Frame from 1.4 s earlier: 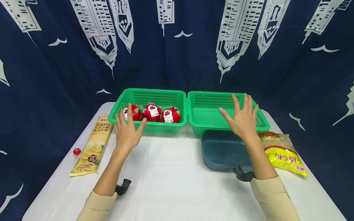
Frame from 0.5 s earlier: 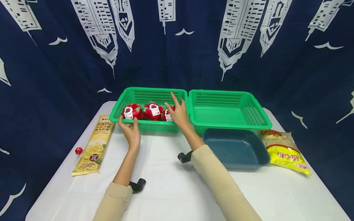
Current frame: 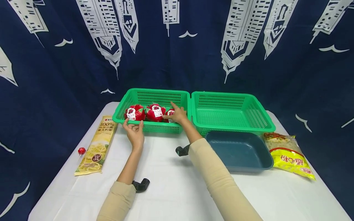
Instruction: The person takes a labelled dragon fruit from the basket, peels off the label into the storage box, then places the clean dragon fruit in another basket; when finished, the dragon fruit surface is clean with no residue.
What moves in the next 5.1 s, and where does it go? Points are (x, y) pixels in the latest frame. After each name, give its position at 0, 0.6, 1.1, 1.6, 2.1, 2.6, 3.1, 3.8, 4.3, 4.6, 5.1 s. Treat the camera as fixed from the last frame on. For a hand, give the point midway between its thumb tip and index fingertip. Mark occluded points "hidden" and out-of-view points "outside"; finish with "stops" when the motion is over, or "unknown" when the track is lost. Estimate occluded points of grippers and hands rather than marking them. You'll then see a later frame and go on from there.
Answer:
red dragon fruit: (173, 115) (172, 114) (173, 107) (181, 121) (177, 156) (174, 162) (176, 161) (173, 158) stops
white fruit label sticker: (171, 115) (171, 113) (173, 108) (184, 130) (182, 163) (177, 166) (186, 161) (182, 157) (181, 156) stops
left hand: (138, 119) (139, 119) (142, 119) (142, 120) (142, 120) (142, 120) (143, 120) (165, 128) (179, 154) stops
right hand: (171, 108) (171, 110) (173, 101) (181, 124) (177, 159) (173, 165) (189, 160) (186, 158) (184, 155) (187, 151) (189, 149)

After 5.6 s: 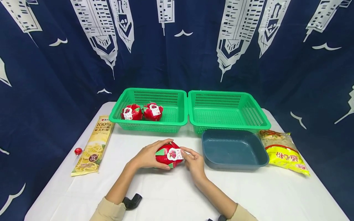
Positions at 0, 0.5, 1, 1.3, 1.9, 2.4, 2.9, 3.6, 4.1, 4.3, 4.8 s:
white fruit label sticker: (175, 154) (174, 155) (205, 148) (222, 149) (218, 152) stops
left hand: (175, 154) (175, 153) (175, 152) (174, 152) (174, 152) (174, 152) (175, 152) (174, 151) (164, 155) stops
right hand: (185, 149) (186, 153) (214, 139) (225, 140) (219, 146) (220, 150) (221, 152) (222, 151) (249, 115) (261, 110) (263, 118)

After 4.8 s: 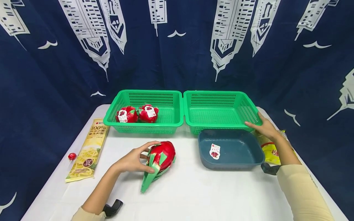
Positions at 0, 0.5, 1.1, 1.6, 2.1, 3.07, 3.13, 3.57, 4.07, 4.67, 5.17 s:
red dragon fruit: (161, 157) (194, 103) (228, 95) (221, 112) (226, 111) (223, 112) stops
left hand: (160, 156) (194, 102) (233, 94) (229, 108) (230, 109) (163, 86) (150, 89) (115, 121) (126, 122) stops

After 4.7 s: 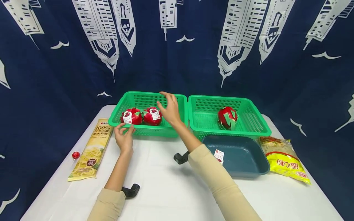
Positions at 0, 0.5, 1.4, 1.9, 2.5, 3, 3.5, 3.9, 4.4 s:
red dragon fruit: (153, 117) (151, 117) (154, 109) (168, 115) (171, 165) (166, 159) stops
white fruit label sticker: (155, 114) (153, 112) (157, 106) (176, 118) (178, 163) (174, 159) stops
right hand: (163, 98) (155, 108) (158, 104) (173, 114) (176, 162) (177, 159) (178, 160) (179, 159) (186, 153)

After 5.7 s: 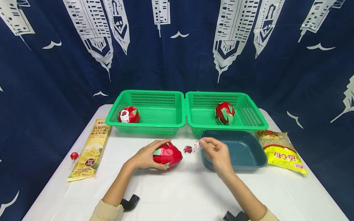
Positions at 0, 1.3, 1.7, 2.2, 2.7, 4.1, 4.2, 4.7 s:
red dragon fruit: (166, 156) (167, 154) (167, 154) (167, 155) (167, 155) (205, 89) (208, 86) (208, 105)
white fruit label sticker: (191, 149) (225, 152) stops
left hand: (173, 154) (172, 152) (172, 152) (172, 152) (172, 154) (206, 91) (209, 88) (212, 103)
right hand: (203, 143) (227, 148) (228, 148) (227, 153) (233, 137) (260, 119) stops

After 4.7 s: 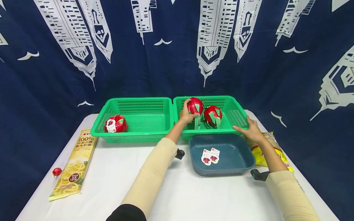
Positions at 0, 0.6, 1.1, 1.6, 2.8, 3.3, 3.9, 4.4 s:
red dragon fruit: (195, 109) (196, 115) stops
red dragon fruit: (116, 125) (116, 125) (116, 125) (116, 125) (116, 125) (113, 125) (116, 124) (125, 113)
left hand: (198, 107) (197, 114) (173, 106) (98, 120) (109, 131) stops

